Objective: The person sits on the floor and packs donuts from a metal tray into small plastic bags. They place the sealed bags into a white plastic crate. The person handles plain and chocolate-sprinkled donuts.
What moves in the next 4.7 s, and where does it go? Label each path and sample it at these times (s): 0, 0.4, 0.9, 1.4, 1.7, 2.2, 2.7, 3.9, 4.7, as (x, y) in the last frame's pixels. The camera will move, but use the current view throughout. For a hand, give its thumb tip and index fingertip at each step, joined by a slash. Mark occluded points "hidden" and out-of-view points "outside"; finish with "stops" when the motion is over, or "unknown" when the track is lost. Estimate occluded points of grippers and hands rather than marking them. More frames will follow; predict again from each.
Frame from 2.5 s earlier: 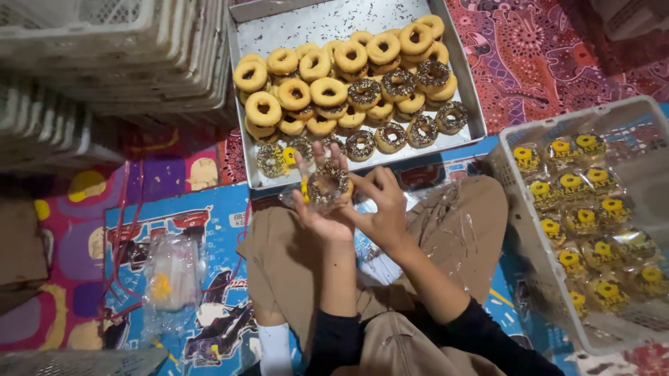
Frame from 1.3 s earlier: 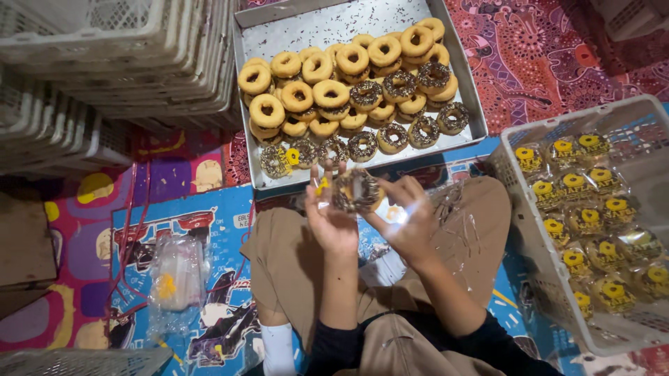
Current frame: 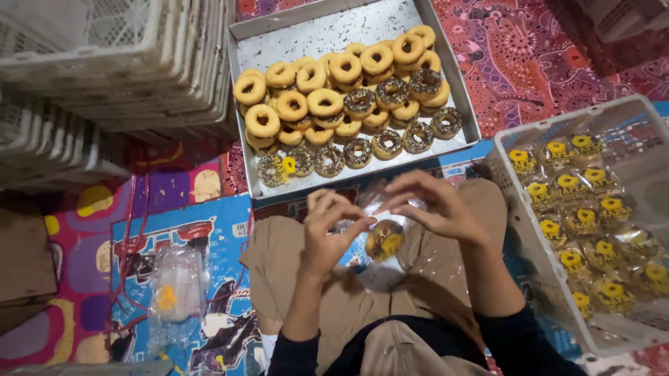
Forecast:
chocolate-sprinkled donut: (385, 240) (369, 246) (316, 248) (308, 279) (307, 228) hidden hidden hidden hidden
clear bag with yellow logo: (383, 234) (367, 236) (316, 242) (309, 281) (307, 230) hidden hidden hidden hidden
clear bag with yellow logo: (286, 166) (286, 166) (286, 166) (286, 166) (286, 166) (286, 166) (286, 166) (359, 228) (347, 191)
left hand: (366, 222)/(360, 217) (364, 233)/(361, 220) (297, 205)/(297, 205) (293, 291)/(291, 290) (296, 238)/(290, 239) (340, 209)/(334, 202) (344, 218)/(339, 203) (342, 189)/(351, 190) (384, 216)/(380, 211)
right hand: (386, 219)/(382, 204) (377, 232)/(376, 224) (351, 232)/(338, 211) (329, 266)/(334, 282) (344, 229)/(346, 219) (359, 220)/(359, 216) (329, 166)/(335, 156) (370, 205)/(366, 188) (369, 216)/(347, 196)

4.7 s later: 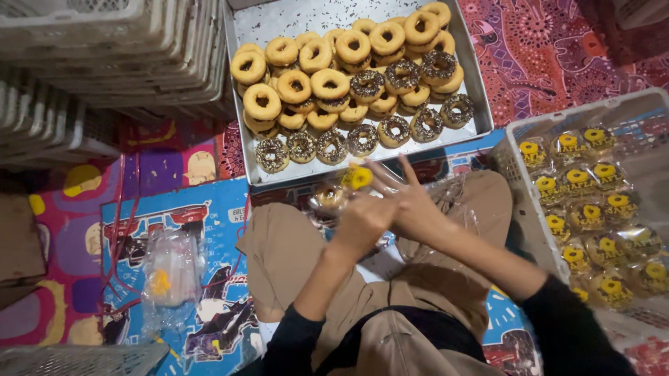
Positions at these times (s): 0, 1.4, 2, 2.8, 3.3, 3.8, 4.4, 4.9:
chocolate-sprinkled donut: (329, 86) (347, 208) (323, 196) (374, 219) (315, 231) (293, 237) (460, 208) hidden
clear bag with yellow logo: (358, 180) (311, 191) (321, 196) (374, 217) (315, 228) (293, 237) (462, 208) hidden
left hand: (395, 207)/(392, 202) (285, 188)/(298, 175) (331, 207)/(320, 151) (370, 238)/(367, 231) (307, 227)/(304, 218) (280, 238)/(276, 241) (339, 226)/(340, 203) (364, 229)/(366, 199)
right hand: (379, 206)/(358, 185) (356, 230)/(368, 200) (359, 212)/(360, 188) (396, 228)/(393, 213) (411, 192)/(407, 174) (312, 231)/(314, 238) (465, 223)/(471, 212) (567, 247)/(592, 246)

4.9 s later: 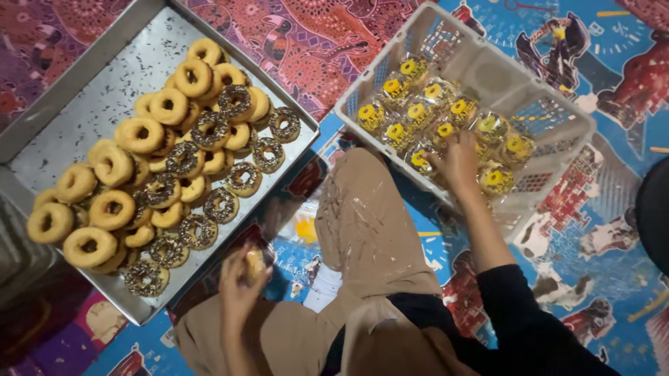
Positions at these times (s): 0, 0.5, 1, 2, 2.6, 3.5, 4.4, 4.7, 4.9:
bagged donut with yellow logo: hidden hidden hidden (308, 236) (404, 215) hidden hidden hidden hidden
bagged donut with yellow logo: hidden hidden hidden (259, 258) (263, 253) (351, 241) hidden hidden hidden
left hand: (268, 273)/(250, 248) (305, 237)/(293, 220) (267, 263)/(252, 257) (318, 247)/(306, 231) (287, 250)/(273, 246) (323, 222)/(358, 226) (203, 330)/(212, 312) (211, 353)/(219, 336) (204, 372)/(210, 356)
right hand: (424, 158)/(439, 144) (433, 144)/(443, 134) (420, 169)/(423, 149) (380, 218)/(374, 190) (389, 230)/(400, 206) (399, 243)/(393, 199) (391, 175)/(391, 169) (264, 229)/(263, 223) (265, 230)/(266, 224)

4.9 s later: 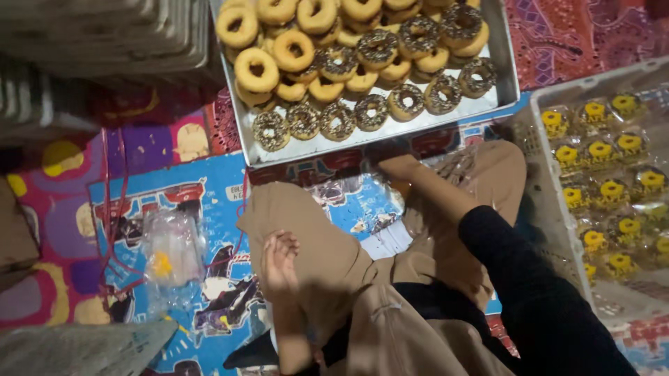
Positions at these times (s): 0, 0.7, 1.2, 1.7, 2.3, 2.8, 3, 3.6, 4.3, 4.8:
chocolate-sprinkled donut: (461, 23) (461, 23) (461, 23) (426, 149) (351, 161) (377, 215) (365, 246) (364, 231) (326, 210) (332, 188)
clear bag with yellow logo: hidden (386, 184) (314, 173) (320, 164) (344, 188) (388, 264) (368, 285) (366, 256) (327, 210) (332, 188)
left hand: (274, 239)/(284, 231) (387, 187)/(389, 181) (293, 162)/(301, 154) (292, 156)/(307, 139) (342, 170)/(343, 140) (377, 230)/(368, 224) (359, 236)/(351, 231) (369, 247)/(360, 254) (308, 185)/(308, 186) (317, 187)/(313, 191)
right hand: (377, 171)/(378, 166) (400, 198)/(394, 192) (418, 117)/(438, 80) (438, 158)/(451, 124) (373, 191)/(375, 169) (404, 224)/(384, 208) (371, 239)/(364, 224) (377, 248)/(372, 237) (347, 191)/(343, 185) (385, 180)/(388, 178)

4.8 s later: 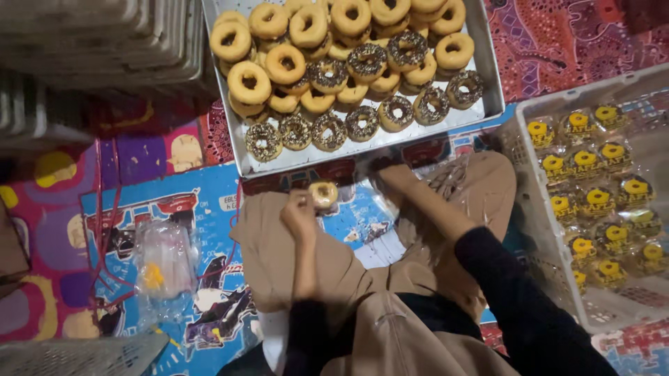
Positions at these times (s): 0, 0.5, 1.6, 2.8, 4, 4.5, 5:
chocolate-sprinkled donut: (323, 194) (339, 181) (339, 181) (339, 181) (339, 181) (339, 181) hidden
clear bag with yellow logo: (323, 194) (339, 181) (339, 181) (339, 181) (339, 181) (339, 181) hidden
chocolate-sprinkled donut: (407, 50) (407, 50) (405, 89) (400, 274) (326, 278) (311, 232) (335, 175)
clear bag with yellow logo: hidden hidden (295, 157) (391, 258) (323, 274) (311, 235) (335, 177)
left hand: (308, 195)/(305, 199) (366, 183)/(357, 175) (273, 156)/(298, 138) (358, 222)/(360, 208) (309, 227)/(310, 227) (295, 240)/(292, 240) (327, 183)/(313, 186)
right hand: (375, 187)/(378, 184) (379, 177)/(378, 175) (404, 115)/(418, 77) (394, 238)/(385, 225) (431, 198)/(437, 190) (331, 233)/(331, 241) (381, 186)/(383, 182)

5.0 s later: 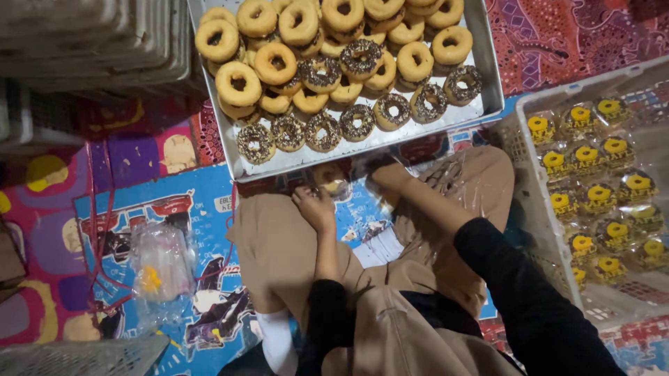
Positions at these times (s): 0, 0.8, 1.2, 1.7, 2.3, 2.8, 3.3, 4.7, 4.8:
chocolate-sprinkled donut: (361, 60) (361, 60) (364, 111) (318, 198) (383, 249) (362, 275) (305, 228) hidden hidden
clear bag with yellow logo: hidden (282, 193) (276, 179) (313, 191) (381, 235) (361, 261) (305, 221) hidden hidden
clear bag with yellow logo: hidden hidden hidden hidden hidden hidden hidden (333, 186) (277, 192)
left hand: (321, 187)/(308, 190) (262, 180)/(268, 172) (248, 185)/(264, 169) (287, 189)/(286, 160) (360, 213)/(354, 208) (348, 275)/(346, 273) (282, 202)/(282, 206) (308, 190)/(315, 175) (256, 189)/(267, 181)
right hand: (376, 188)/(379, 183) (353, 128)/(366, 102) (366, 126)/(383, 90) (337, 223)/(327, 183) (393, 213)/(388, 190) (383, 226)/(386, 215) (321, 197)/(319, 199) (350, 233)/(346, 194) (322, 186)/(322, 158)

